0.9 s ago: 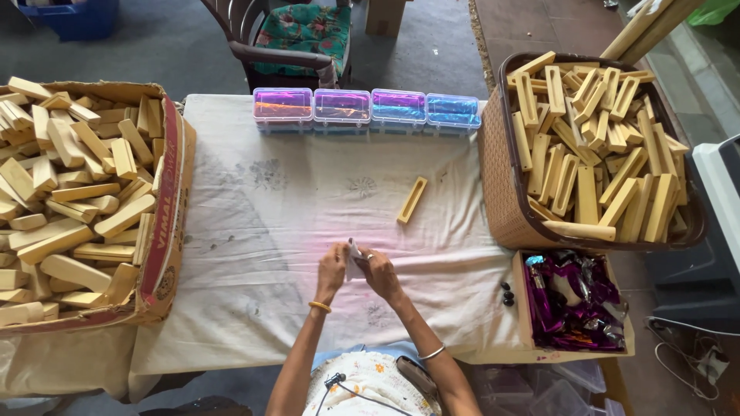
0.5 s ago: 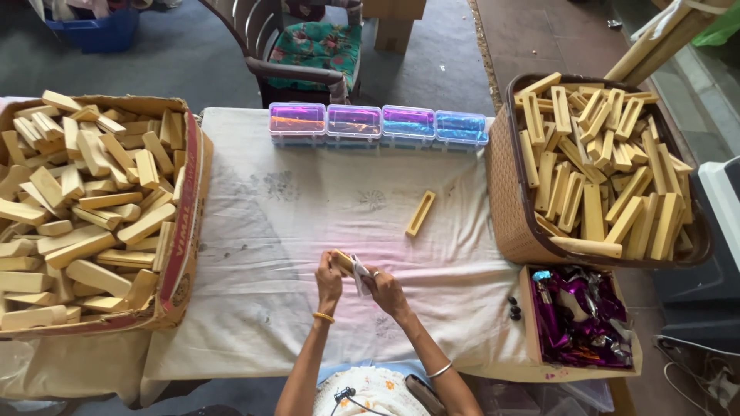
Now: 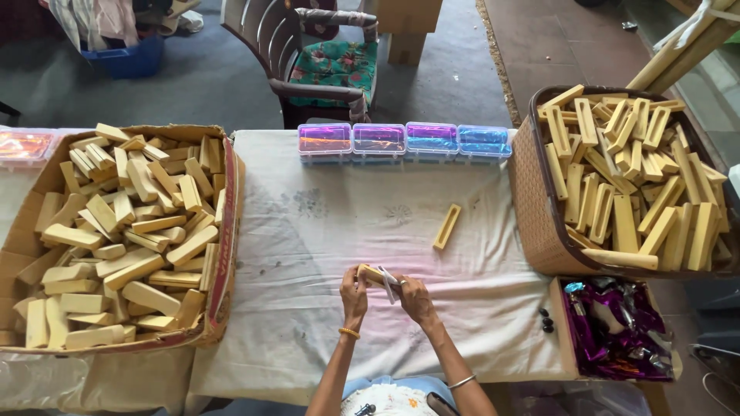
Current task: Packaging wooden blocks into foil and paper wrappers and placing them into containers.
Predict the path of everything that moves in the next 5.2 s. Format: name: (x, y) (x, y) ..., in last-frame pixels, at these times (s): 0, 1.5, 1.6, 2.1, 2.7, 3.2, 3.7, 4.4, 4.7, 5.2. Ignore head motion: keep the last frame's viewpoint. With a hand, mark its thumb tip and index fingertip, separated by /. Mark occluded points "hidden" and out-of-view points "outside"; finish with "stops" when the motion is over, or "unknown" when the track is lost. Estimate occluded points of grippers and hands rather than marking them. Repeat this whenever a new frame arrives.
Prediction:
slotted wooden block: (376, 275) (382, 274) (389, 275) (383, 284) (382, 279) (380, 280) (376, 280) (391, 272) (390, 295) (403, 296)
white paper piece: (388, 284) (395, 284) (394, 282) (397, 290) (396, 290) (396, 303) (404, 290) (400, 276) (400, 265) (412, 282)
left hand: (365, 268)/(368, 267) (372, 262)/(371, 255) (384, 266)/(380, 260) (366, 262)/(370, 256) (369, 266)/(369, 260) (373, 269)/(374, 268) (378, 273)/(381, 270) (374, 275)/(389, 287) (379, 278)/(393, 295) (407, 311)/(400, 300)
right hand: (395, 285)/(392, 276) (399, 290)/(397, 277) (400, 288)/(403, 275) (397, 286)/(389, 301) (386, 293)/(395, 282) (389, 290)/(394, 291) (407, 277)/(407, 278) (394, 286)/(389, 274) (397, 276)/(390, 260) (410, 273)/(405, 278)

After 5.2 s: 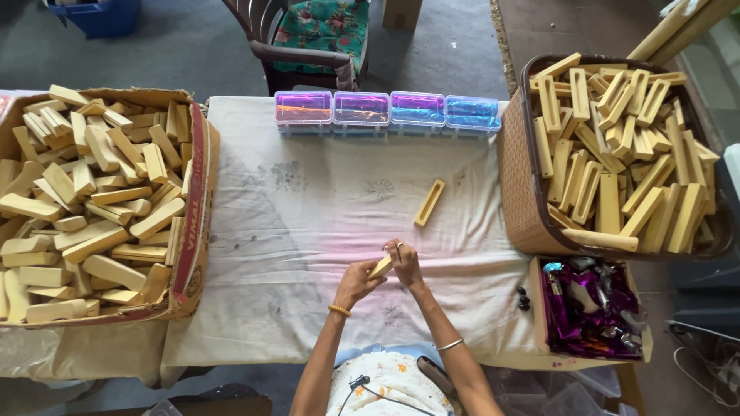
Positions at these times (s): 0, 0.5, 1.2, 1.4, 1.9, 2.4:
slotted wooden block: (383, 265) (354, 257) (312, 214) stops
slotted wooden block: (429, 202) (436, 207) (380, 257) (384, 255) (383, 256) (372, 250)
white paper piece: (393, 251) (426, 231) (397, 256) (420, 246) (370, 265) (378, 253)
left hand: (387, 279)/(380, 268) (354, 267)/(352, 259) (373, 273)/(361, 245) (379, 272)/(366, 243) (359, 266)/(357, 255) (368, 252)/(361, 235)
right hand: (391, 242)/(387, 246) (418, 226)/(428, 221) (392, 257)/(404, 249) (417, 248)/(428, 239) (378, 266)/(370, 259) (382, 258)/(378, 247)

